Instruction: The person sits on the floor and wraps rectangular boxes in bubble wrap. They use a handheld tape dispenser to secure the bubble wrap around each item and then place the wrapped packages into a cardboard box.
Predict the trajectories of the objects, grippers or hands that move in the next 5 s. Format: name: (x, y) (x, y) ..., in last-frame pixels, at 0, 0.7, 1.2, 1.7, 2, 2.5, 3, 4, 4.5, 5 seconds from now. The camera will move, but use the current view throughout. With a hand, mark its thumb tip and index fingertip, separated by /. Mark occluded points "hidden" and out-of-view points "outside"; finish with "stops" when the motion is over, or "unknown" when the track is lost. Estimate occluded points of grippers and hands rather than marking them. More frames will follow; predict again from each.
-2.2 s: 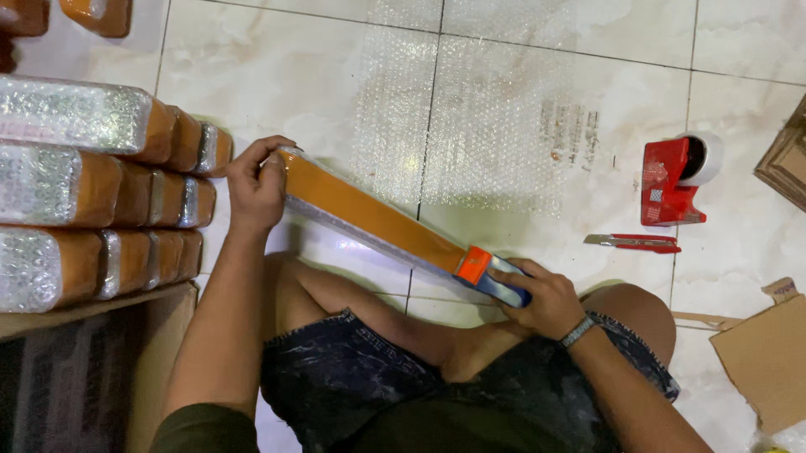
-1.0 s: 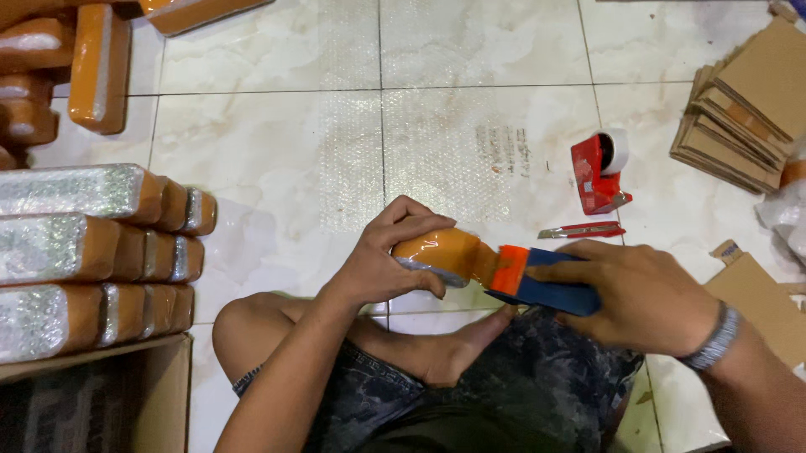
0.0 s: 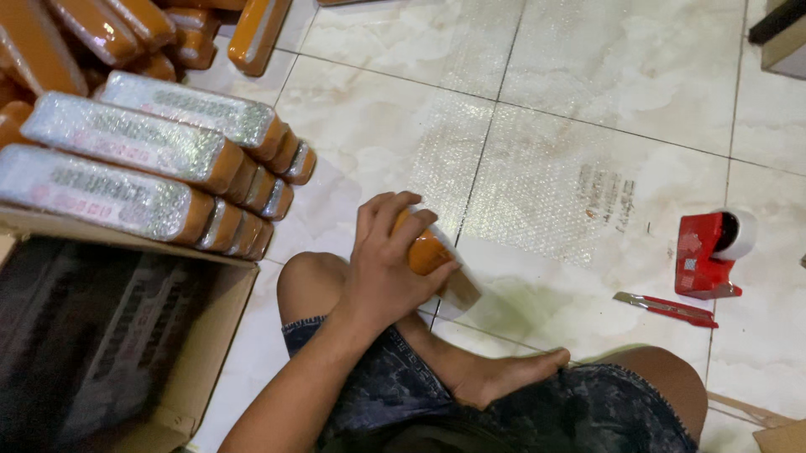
bubble-wrapped box with brown tape: (431, 258) (437, 311) (404, 138) (185, 96) (201, 97) stops
long printed Kandila product box: hidden hidden hidden hidden hidden hidden (172, 333) (553, 226) (478, 264) (474, 266)
clear bubble wrap sheet: (516, 170) (516, 170) (516, 170) (516, 170) (516, 170) (516, 170) (516, 170) (516, 170) (497, 196) (493, 202)
left hand: (452, 274)/(434, 225) (291, 260)/(284, 201) (371, 280)/(357, 266) (361, 270)/(350, 268) (358, 274)/(356, 254) (169, 314)/(164, 316) (178, 354)/(173, 331) (444, 322)/(445, 294) (452, 306)/(453, 305) (452, 309)/(450, 311)

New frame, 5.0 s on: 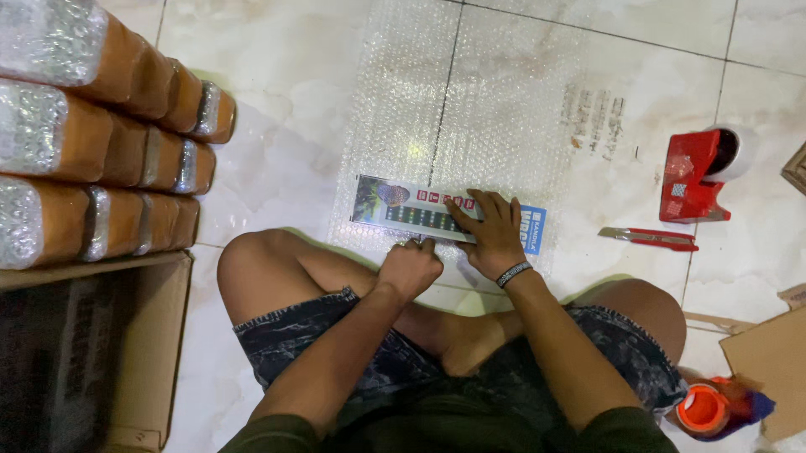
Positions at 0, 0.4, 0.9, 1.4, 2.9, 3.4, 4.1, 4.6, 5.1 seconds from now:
long printed Kandila product box: (447, 215) (444, 213) (447, 215) (455, 158) (454, 211) (460, 169) (448, 218) (463, 167) (452, 221)
clear bubble wrap sheet: (460, 132) (455, 137) (461, 133) (474, 54) (474, 77) (479, 50) (472, 80) (478, 61) (471, 78)
red utility knife: (650, 238) (650, 238) (650, 238) (650, 238) (650, 238) (650, 238) (650, 238) (638, 237) (657, 197)
left hand: (427, 266)/(425, 267) (422, 262)/(421, 261) (425, 261)/(426, 256) (455, 188)/(474, 160) (415, 211)/(380, 165) (462, 192)/(465, 144) (480, 250)/(458, 192) (470, 198)/(468, 149) (478, 240)/(464, 183)
right hand: (461, 252)/(449, 210) (460, 246)/(451, 214) (458, 260)/(454, 215) (486, 162)/(483, 145) (497, 241)/(493, 199) (469, 208)/(474, 150) (474, 262)/(457, 195) (647, 243)/(639, 212) (643, 210)/(663, 195)

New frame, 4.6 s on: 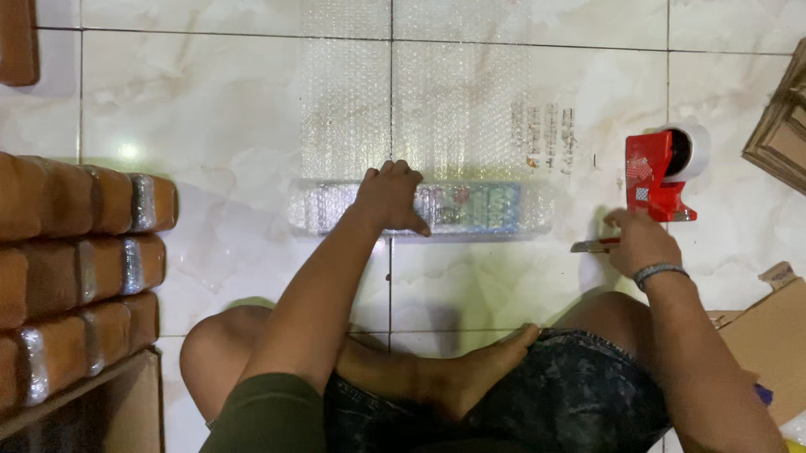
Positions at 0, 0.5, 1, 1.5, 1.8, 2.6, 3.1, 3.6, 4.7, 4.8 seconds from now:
long printed Kandila product box: (418, 209) (414, 271) (403, 263) (403, 263) (403, 263) (438, 293) (423, 294) (470, 260) (459, 271) (454, 270)
clear bubble wrap sheet: (413, 101) (407, 123) (403, 125) (403, 125) (403, 125) (423, 117) (418, 124) stops
red utility knife: (607, 245) (615, 209) (314, 223) (373, 221) (491, 219) (656, 267) stops
left hand: (428, 244)/(420, 191) (440, 293)/(419, 230) (300, 238)/(302, 202) (301, 240)/(303, 202) (297, 238)/(299, 201) (407, 220)/(392, 193) (400, 271)/(398, 268) (455, 301)/(466, 269) (455, 299)/(464, 275) (453, 296)/(464, 275)
right hand: (616, 253)/(604, 222) (604, 228)/(621, 208) (348, 234)/(322, 225) (407, 231)/(379, 226) (513, 234)/(483, 225) (437, 324)/(422, 262) (423, 303)/(425, 263) (605, 214)/(625, 201) (674, 260)/(686, 268) (662, 254)/(663, 260)

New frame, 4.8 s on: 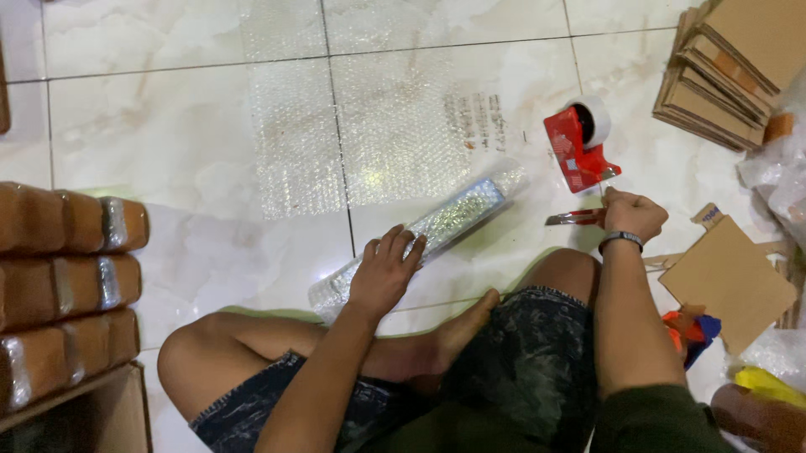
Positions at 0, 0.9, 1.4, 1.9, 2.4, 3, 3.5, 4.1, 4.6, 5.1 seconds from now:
long printed Kandila product box: (413, 242) (419, 237) (445, 276) (463, 306) (484, 293) (498, 256) (506, 276) (511, 304) (487, 298) (398, 250)
left hand: (417, 267)/(423, 246) (456, 342)/(445, 322) (445, 324)/(387, 281) (472, 341)/(470, 310) (475, 308)/(497, 282) (513, 303)/(496, 289) (514, 319)/(511, 299) (535, 344)/(529, 326) (517, 341)/(494, 338) (410, 298)/(348, 250)
right hand: (601, 206)/(602, 211) (429, 261)/(410, 220) (458, 301)/(475, 252) (497, 324)/(488, 302) (501, 315)/(486, 286) (597, 180)/(614, 175) (605, 180)/(609, 184) (590, 278)/(594, 279) (513, 312)/(535, 308) (420, 314)/(438, 249)

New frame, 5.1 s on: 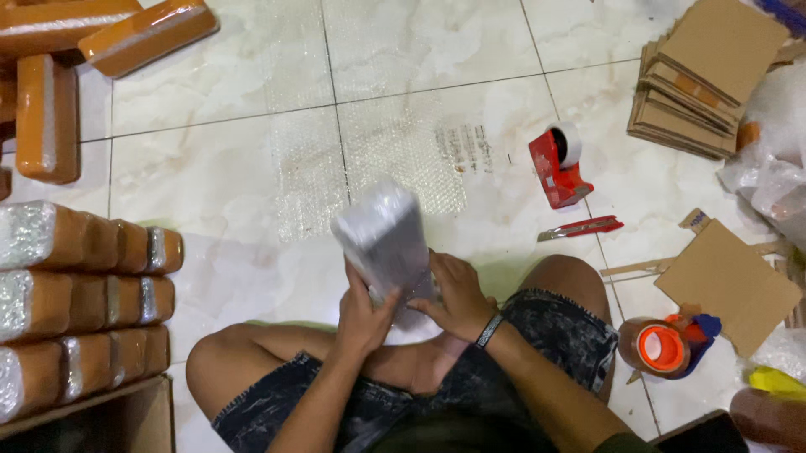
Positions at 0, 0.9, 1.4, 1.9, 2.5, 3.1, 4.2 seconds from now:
blue and orange handheld tape dispenser: (669, 344) (669, 344) (669, 344) (669, 344) (669, 344) (677, 339) (425, 278)
long printed Kandila product box: (388, 249) (449, 314) (418, 284) (423, 295) (429, 283) (386, 270) (340, 262)
left hand: (399, 289)/(345, 252) (435, 346)/(427, 283) (425, 332)/(371, 289) (437, 347)/(424, 297) (430, 290)/(448, 261) (375, 292)/(382, 276) (359, 262)/(338, 265)
right hand: (412, 309)/(425, 250) (488, 265)/(497, 256) (542, 298)/(548, 299) (457, 331)/(445, 300) (442, 298)/(440, 274) (652, 352)/(703, 366) (437, 328)/(444, 275)

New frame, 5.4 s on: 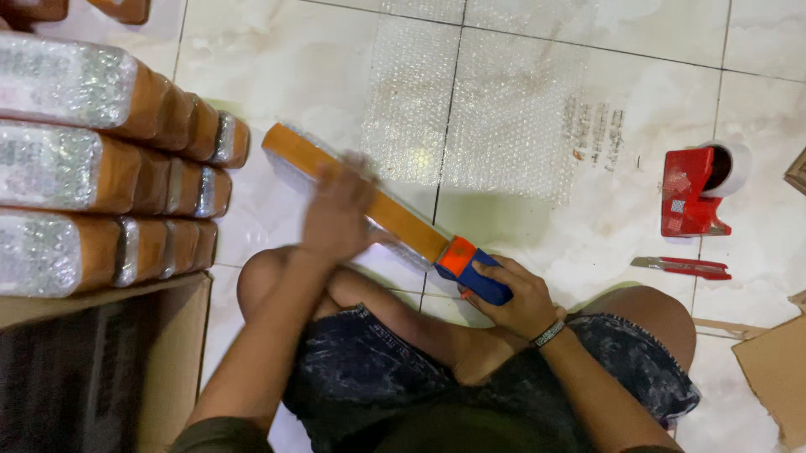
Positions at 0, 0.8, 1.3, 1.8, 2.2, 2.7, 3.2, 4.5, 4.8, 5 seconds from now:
blue and orange handheld tape dispenser: (474, 272) (752, 439) (583, 314) (528, 270) (494, 256) (511, 272) (529, 278) hidden hidden hidden
long printed Kandila product box: (355, 199) (535, 290) (494, 265) (400, 209) (373, 210) (365, 217) (378, 211) (408, 266) (396, 292) (392, 327)
left hand: (389, 245)/(373, 188) (581, 359)/(594, 285) (502, 355)/(514, 220) (354, 186)/(357, 159) (321, 176)/(327, 148) (394, 259)/(396, 206) (462, 280)/(484, 239) (426, 263)/(391, 221) (464, 322)/(386, 241) (447, 368)/(401, 288)
right hand: (471, 302)/(474, 274) (648, 411)/(652, 332) (539, 341)/(562, 310) (518, 301)/(524, 278) (486, 288)/(489, 266) (512, 305)/(501, 278) (529, 309)/(524, 281) unknown

